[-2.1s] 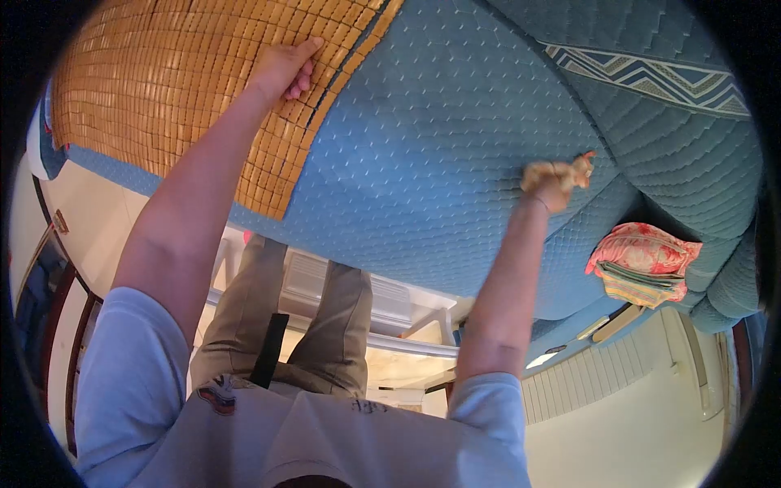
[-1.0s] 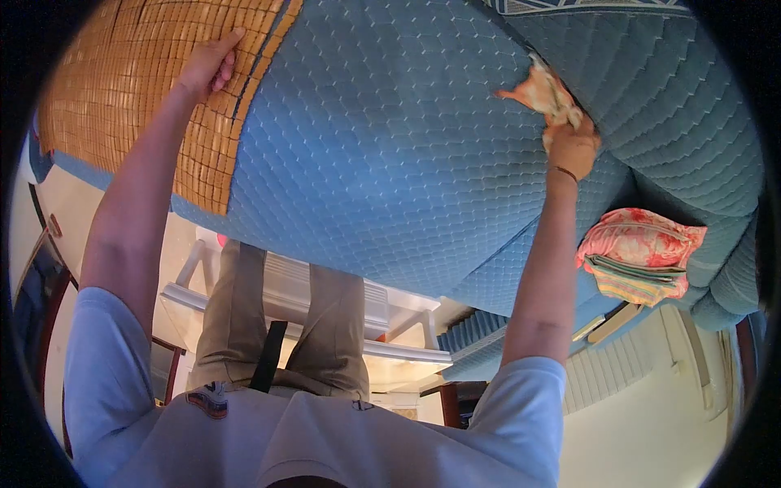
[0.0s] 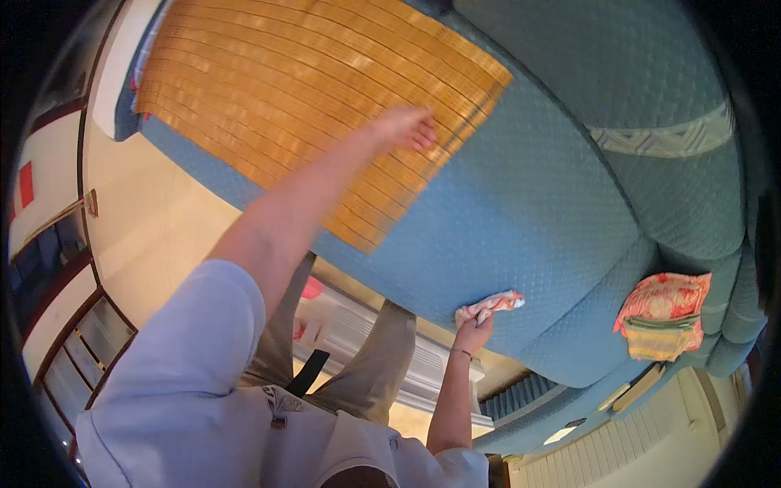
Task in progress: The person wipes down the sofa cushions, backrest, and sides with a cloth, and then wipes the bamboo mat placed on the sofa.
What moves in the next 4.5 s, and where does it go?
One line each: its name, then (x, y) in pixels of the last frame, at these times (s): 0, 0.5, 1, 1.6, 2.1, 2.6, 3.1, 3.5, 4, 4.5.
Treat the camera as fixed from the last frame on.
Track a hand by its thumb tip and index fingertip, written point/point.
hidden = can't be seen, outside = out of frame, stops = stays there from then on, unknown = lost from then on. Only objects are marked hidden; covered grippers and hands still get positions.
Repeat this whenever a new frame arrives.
orange and white cleaning cloth: (491, 306) (359, 152) (380, 64) (325, 32) outside outside (446, 45) (320, 10) (326, 6) (336, 5)
left hand: (435, 106)/(431, 129) (233, 154)/(236, 161) (212, 130)/(207, 144) (194, 60)/(189, 79) stops
right hand: (478, 319)/(487, 310) (372, 163)/(395, 144) (370, 89)/(394, 63) (312, 51)/(321, 36) (196, 1)/outside outside (450, 54)/(460, 52) (317, 26)/outside (320, 21)/outside (321, 25)/outside

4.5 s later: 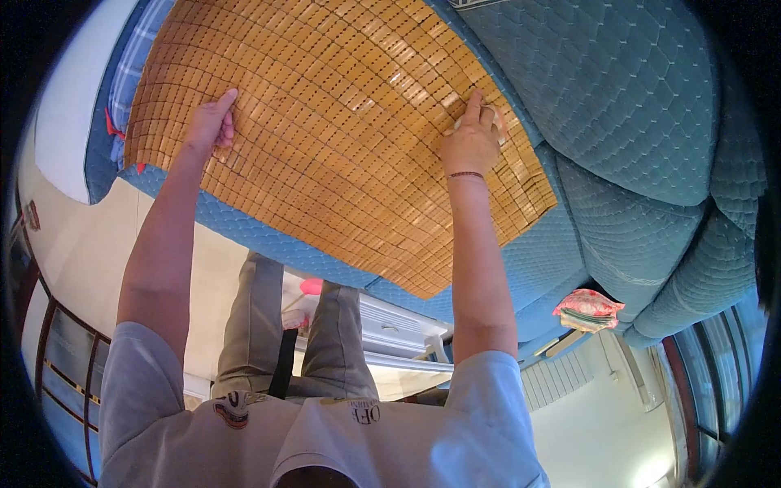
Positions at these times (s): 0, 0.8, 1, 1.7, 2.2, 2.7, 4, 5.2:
orange and white cleaning cloth: (484, 122) (485, 124) (479, 136) (504, 203) (441, 174) (432, 235) (449, 275) (397, 207)
left hand: (234, 90)/(227, 118) (235, 90)/(225, 119) (236, 90)/(223, 118) (234, 90)/(223, 117) (235, 92)/(223, 118) (234, 91)/(223, 117) (230, 90)/(218, 116) (158, 136)/(171, 147)
right hand: (457, 131)/(481, 93) (460, 123)/(481, 94) (457, 143)/(478, 123) (487, 207)/(493, 201) (437, 192)/(438, 173) (431, 241)/(447, 229) (447, 279)/(464, 271) (385, 224)/(402, 214)

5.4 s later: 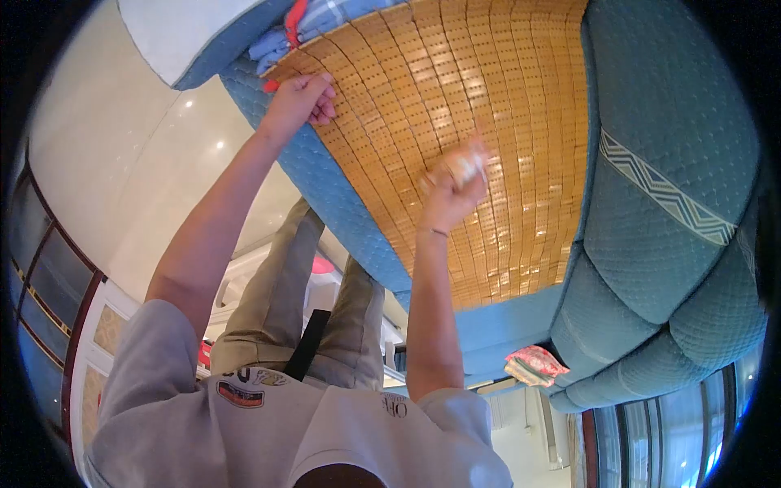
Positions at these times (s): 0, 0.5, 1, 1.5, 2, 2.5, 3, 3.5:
orange and white cleaning cloth: (461, 166) (493, 41) (309, 70) (490, 34) (470, 112) (379, 213) (454, 241) (465, 294)
left hand: (328, 74)/(330, 95) (294, 70)/(299, 93) (259, 76)/(280, 91) (312, 80)/(323, 96) (309, 69)/(320, 82) (307, 65)/(314, 75) (320, 78)/(321, 80) (375, 221)/(373, 214)
right hand: (444, 162)/(470, 151) (511, 52)/(523, 42) (335, 68)/(338, 51) (504, 31)/(499, 26) (489, 105)/(491, 109) (396, 213)/(397, 202) (458, 250)/(462, 243) (469, 299)/(473, 293)

